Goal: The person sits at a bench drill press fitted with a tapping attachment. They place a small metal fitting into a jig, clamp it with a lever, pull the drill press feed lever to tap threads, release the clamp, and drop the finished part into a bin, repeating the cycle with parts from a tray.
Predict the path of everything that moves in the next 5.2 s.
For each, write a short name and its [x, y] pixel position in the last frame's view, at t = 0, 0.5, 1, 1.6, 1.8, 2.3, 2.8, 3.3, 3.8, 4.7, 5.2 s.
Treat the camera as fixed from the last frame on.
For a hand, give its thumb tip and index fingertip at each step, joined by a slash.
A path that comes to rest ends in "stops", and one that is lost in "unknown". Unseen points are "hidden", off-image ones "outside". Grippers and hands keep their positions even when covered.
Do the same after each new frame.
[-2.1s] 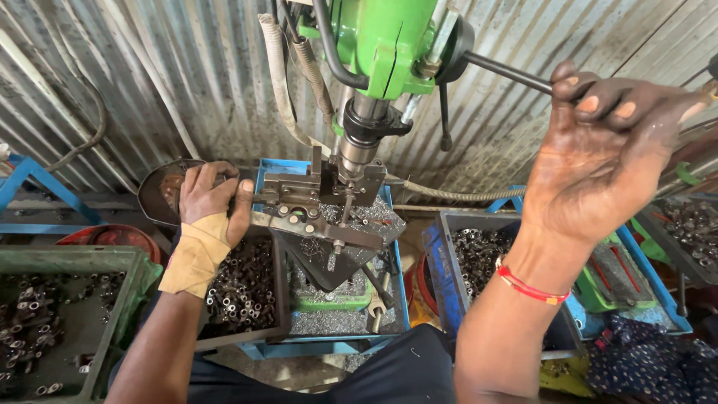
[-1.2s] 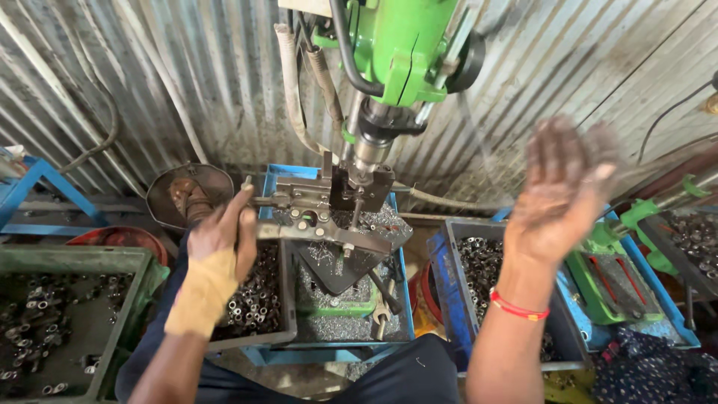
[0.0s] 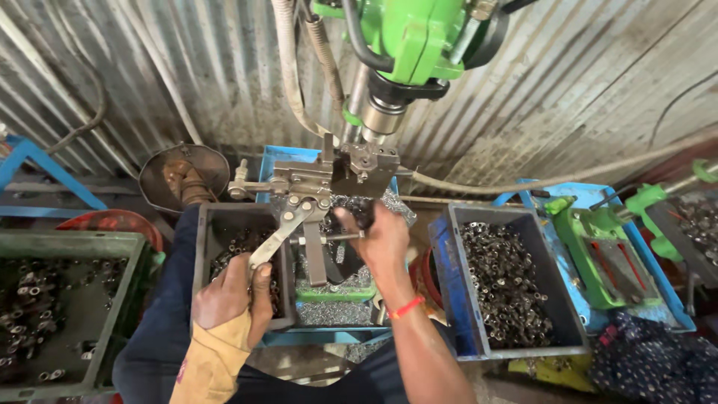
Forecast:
black drill press feed lever: [521, 4] [521, 4] [521, 4] [535, 54] [565, 7] [559, 51] [544, 63] [522, 8] stops
steel jig clamp lever: [273, 242] [272, 242] [257, 235] [271, 208] [271, 208] [267, 208] [265, 208] [263, 222] [272, 240] [278, 244] [277, 245]
small metal fitting: hidden [362, 218] [353, 183] hidden hidden hidden hidden hidden [355, 186] [367, 190] hidden
left hand: [265, 269]/[254, 264] [263, 269]/[252, 265] [246, 239]/[231, 220] [262, 176]/[254, 178] [262, 177]/[252, 178] [257, 175]/[250, 175] [255, 175]/[246, 174] [243, 207]/[242, 178] [260, 265]/[250, 256] [270, 265]/[262, 265] [271, 264]/[260, 266]
right hand: [341, 218]/[366, 219] [380, 209]/[370, 203] [364, 191]/[364, 186] outside outside outside/[709, 62] outside [551, 163]/[532, 151] [370, 192]/[367, 193] [378, 184]/[374, 186] [337, 271]/[331, 265]

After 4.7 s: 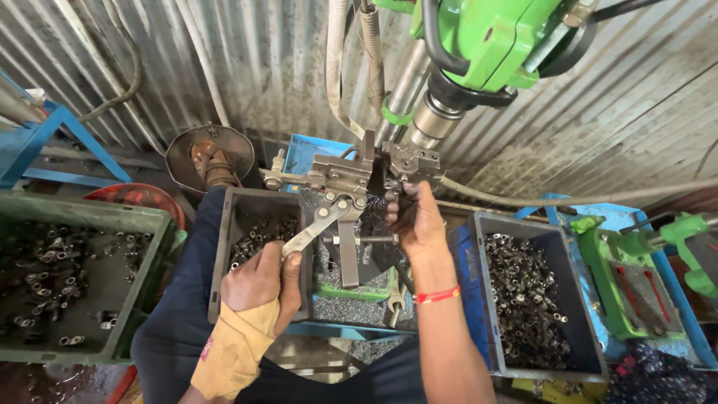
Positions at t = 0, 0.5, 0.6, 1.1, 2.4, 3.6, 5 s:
black drill press feed lever: [624, 7] [624, 7] [624, 7] [624, 7] outside [646, 75] outside
steel jig clamp lever: [305, 236] [304, 237] [303, 237] [303, 235] [302, 199] [298, 198] [297, 233]
small metal fitting: hidden hidden hidden [407, 209] hidden hidden [308, 264]
left hand: [296, 256]/[287, 256] [296, 256]/[285, 256] [296, 256]/[285, 257] [293, 256]/[282, 257] [294, 165]/[285, 168] [290, 164]/[280, 166] [290, 255]/[276, 259]
right hand: [408, 184]/[403, 186] [359, 269]/[354, 262] [364, 262]/[362, 253] [399, 211]/[406, 200] outside outside [365, 243]/[360, 222]

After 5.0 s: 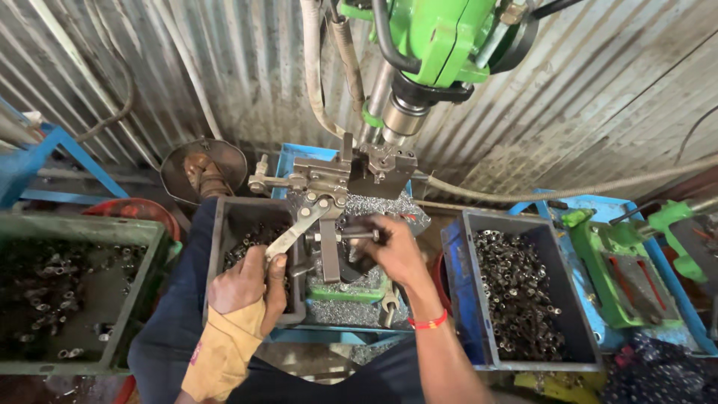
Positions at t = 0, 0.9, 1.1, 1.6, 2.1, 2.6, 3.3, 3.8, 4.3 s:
black drill press feed lever: [556, 7] [556, 7] [556, 7] [556, 7] outside [596, 47] [580, 69] [570, 76] outside
steel jig clamp lever: [287, 238] [288, 236] [287, 236] [280, 215] [291, 202] [290, 204] [287, 205] [287, 205] [287, 226]
left hand: [281, 260]/[268, 264] [279, 258]/[267, 262] [278, 257]/[263, 266] [261, 199]/[252, 179] [281, 170]/[271, 170] [281, 171]/[272, 172] [278, 172]/[269, 173] [278, 171]/[268, 172] [268, 241]/[260, 216]
right hand: [355, 245]/[350, 225] [383, 197]/[382, 184] [380, 197]/[383, 188] [414, 183]/[422, 180] outside outside/[713, 61] outside/[691, 122] outside/[682, 148] [473, 190]/[459, 195]

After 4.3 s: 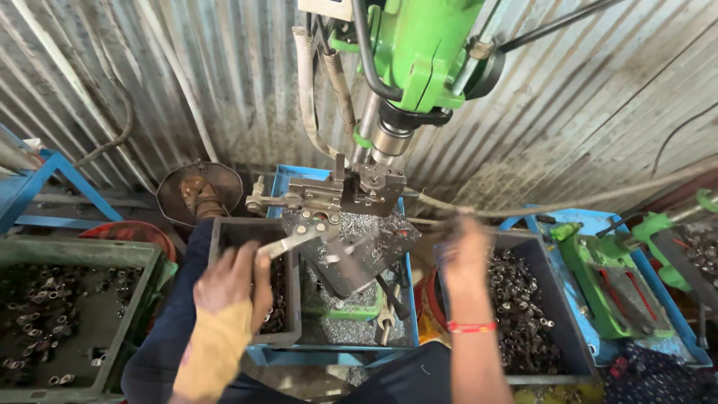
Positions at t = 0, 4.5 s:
steel jig clamp lever: [283, 245] [225, 294]
left hand: [265, 260]/[257, 235] [237, 309]/[227, 305]
right hand: [462, 206]/[449, 212] [471, 298]/[467, 270]

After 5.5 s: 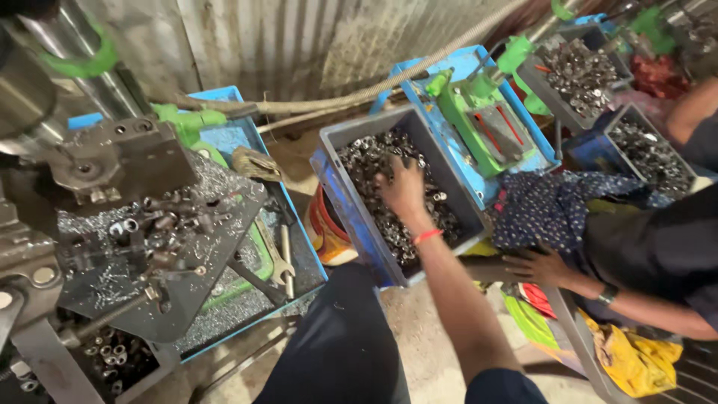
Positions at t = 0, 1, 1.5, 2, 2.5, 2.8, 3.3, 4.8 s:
steel jig clamp lever: hidden outside outside outside [20, 350] [30, 328] [49, 312] [53, 314]
handful of dark metal fittings: hidden [407, 175] [411, 179] [411, 176] [426, 155] [272, 169] [184, 187] hidden
right hand: [379, 177]/[390, 155] [396, 192]/[397, 167] [402, 197]/[399, 168] [409, 191]/[405, 164] [414, 166]/[414, 144] [266, 189]/[253, 151] [190, 206]/[158, 178] [205, 162]/[207, 149]

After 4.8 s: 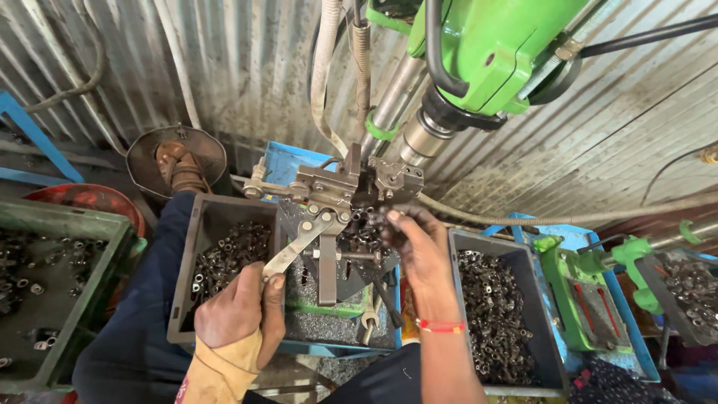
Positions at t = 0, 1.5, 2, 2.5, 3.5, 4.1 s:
black drill press feed lever: [645, 37] [607, 92] [592, 104] [585, 110] [589, 37] [589, 37]
steel jig clamp lever: [289, 252] [287, 209] [282, 211] [279, 210] [278, 242] [278, 246]
small metal fitting: [383, 213] hidden hidden hidden [370, 198] hidden
left hand: [279, 279]/[266, 271] [278, 175]/[268, 172] [273, 175]/[263, 172] [273, 174]/[261, 173] [265, 267]/[251, 270] [269, 268]/[252, 274]
right hand: [396, 214]/[398, 207] outside outside/[717, 173] outside/[685, 204] [391, 198]/[380, 201] [397, 235]/[392, 234]

